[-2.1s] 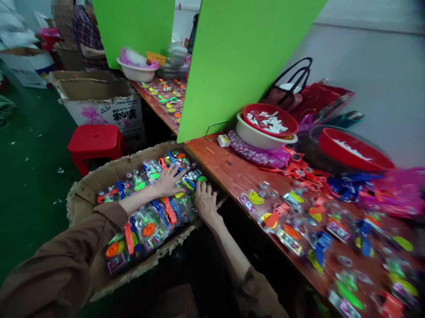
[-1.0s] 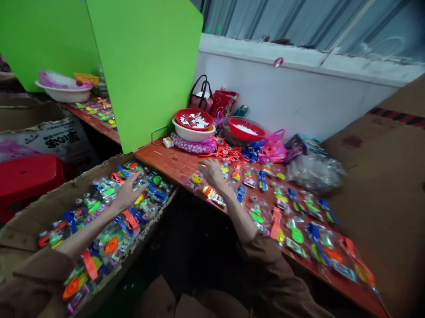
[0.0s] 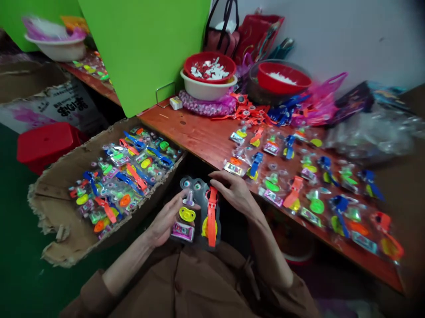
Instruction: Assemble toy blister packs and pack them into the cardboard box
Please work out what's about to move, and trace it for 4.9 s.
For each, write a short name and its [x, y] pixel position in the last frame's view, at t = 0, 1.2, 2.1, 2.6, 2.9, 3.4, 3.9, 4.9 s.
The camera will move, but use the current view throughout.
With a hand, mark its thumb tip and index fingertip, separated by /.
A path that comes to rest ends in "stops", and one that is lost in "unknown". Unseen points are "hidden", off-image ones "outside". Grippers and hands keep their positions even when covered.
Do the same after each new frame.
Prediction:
blister pack with yellow pacifier and orange watch: [197, 215] [200, 235] [203, 234] [204, 232] [205, 217] [205, 210] [205, 211] [195, 222]
blister pack with orange pacifier and blue watch: [243, 163] [243, 163] [243, 163] [243, 163] [243, 163] [245, 156] [217, 186] [195, 220]
left hand: [184, 199]/[189, 191] [191, 219]/[194, 207] [192, 218]/[195, 206] [194, 215]/[197, 205] [196, 202]/[198, 194] [198, 196]/[198, 190] [198, 188]/[205, 188] [187, 208]/[189, 196]
right hand: [212, 181]/[208, 177] [222, 207]/[217, 200] [206, 211]/[204, 200] [217, 204]/[215, 196] [239, 180]/[242, 170] [247, 170]/[244, 167] [218, 206]/[212, 203] [208, 201]/[207, 198]

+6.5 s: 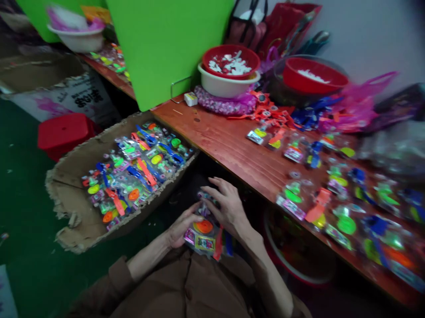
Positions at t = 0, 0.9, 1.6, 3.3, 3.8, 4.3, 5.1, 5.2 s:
blister pack with orange pacifier and blue watch: [210, 228] [186, 225] [153, 202] hidden hidden [110, 163] stops
blister pack with green pacifier and orange watch: [303, 201] [303, 201] [303, 201] [303, 201] [303, 201] [301, 195] [247, 237] [244, 240]
left hand: [204, 219]/[207, 202] [189, 220]/[192, 195] [139, 201]/[143, 183] unknown
right hand: [208, 197]/[204, 189] [206, 206]/[220, 193] [155, 189]/[167, 171] [146, 191]/[144, 190] [193, 196]/[186, 192] [293, 209]/[297, 195] [277, 249]/[278, 233] [280, 236]/[280, 224]

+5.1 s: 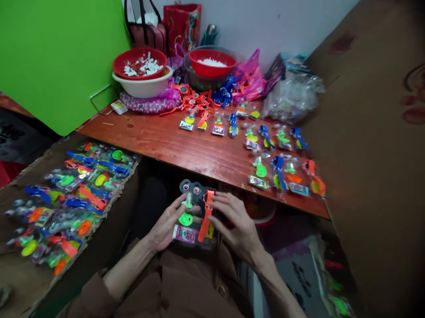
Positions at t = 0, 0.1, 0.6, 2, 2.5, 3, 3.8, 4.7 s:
blister pack with green pacifier and orange watch: [195, 218] [192, 222] [186, 228] [192, 227] [196, 222] [194, 226] [189, 222] [177, 221]
blister pack with green pacifier and blue watch: [268, 173] [268, 173] [268, 173] [268, 173] [268, 173] [268, 173] [192, 211] [185, 212]
left hand: [186, 204]/[189, 193] [183, 209]/[187, 197] [178, 212]/[186, 203] [182, 209]/[187, 201] [186, 204]/[189, 196] [184, 205]/[189, 198] [171, 196]/[189, 198] [166, 200]/[181, 198]
right hand: [207, 218]/[205, 204] [209, 206]/[206, 196] [197, 197]/[197, 193] [243, 197]/[238, 196] [264, 189]/[258, 189] [256, 184]/[254, 186] [190, 239]/[187, 246] [172, 221]/[176, 219]

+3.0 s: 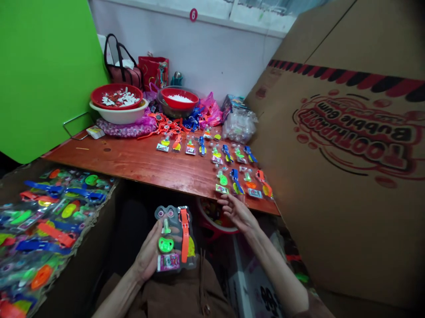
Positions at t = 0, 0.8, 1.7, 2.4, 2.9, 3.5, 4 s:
blister pack with green pacifier and orange watch: [175, 241] [173, 238] [163, 239] [161, 247] stops
blister pack with green pacifier and blue watch: [228, 181] [172, 228] [164, 232] [163, 241] stops
left hand: [165, 222]/[169, 215] [151, 215]/[169, 216] [147, 221]/[162, 217] [143, 224]/[158, 219] [144, 226]/[156, 220] stops
right hand: [224, 194]/[223, 196] [171, 256]/[170, 267] [153, 242]/[158, 240] [161, 211]/[163, 211] [156, 209]/[157, 210] [154, 213]/[152, 208] [152, 216]/[149, 212]

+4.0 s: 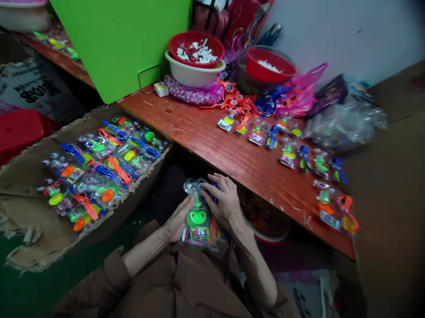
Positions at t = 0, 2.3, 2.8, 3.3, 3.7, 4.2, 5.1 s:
blister pack with green pacifier and orange watch: [205, 220] [169, 214] [62, 205] outside hidden hidden hidden
blister pack with green pacifier and blue watch: [205, 216] [174, 205] [52, 202] outside outside [51, 208] [57, 191]
left hand: [195, 197]/[202, 192] [147, 199]/[154, 189] [28, 189]/[43, 174] outside outside/[17, 181] [54, 194]/[69, 172] [45, 211]/[56, 216]
right hand: [203, 190]/[200, 185] [178, 194]/[179, 180] [72, 178]/[82, 169] [60, 193]/[61, 193] [34, 160]/[46, 162] [69, 194]/[72, 187] [81, 186]/[91, 180]

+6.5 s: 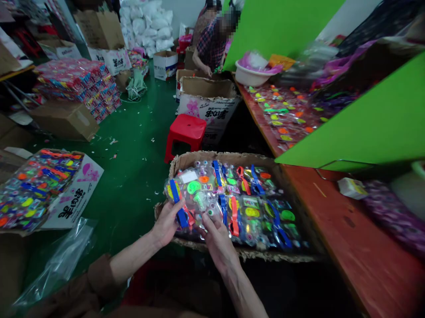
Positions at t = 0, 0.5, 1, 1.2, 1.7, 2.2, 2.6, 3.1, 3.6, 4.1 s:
blister pack with green pacifier and orange watch: [195, 207] [172, 217] [164, 220] [161, 225] [174, 240] [178, 250] [177, 248] [175, 246] [178, 247] [178, 244]
blister pack with green pacifier and blue watch: [193, 201] [171, 213] [163, 215] [160, 221] [173, 235] [178, 244] [177, 242] [175, 241] [178, 242] [179, 239]
left hand: [188, 199]/[188, 197] [160, 213]/[162, 209] [154, 213]/[156, 206] [150, 217]/[153, 211] [165, 230]/[167, 222] [170, 238]/[172, 230] [168, 237]/[172, 229] [168, 236]/[172, 228] [170, 237]/[172, 231] [170, 234]/[173, 226]
right hand: [203, 213]/[201, 208] [204, 207]/[198, 207] [181, 179]/[179, 177] [181, 179]/[180, 179] [210, 179]/[213, 182] [197, 206]/[197, 210] [190, 200]/[188, 199] [181, 186]/[178, 188] [188, 201]/[187, 204] [192, 185]/[190, 181]

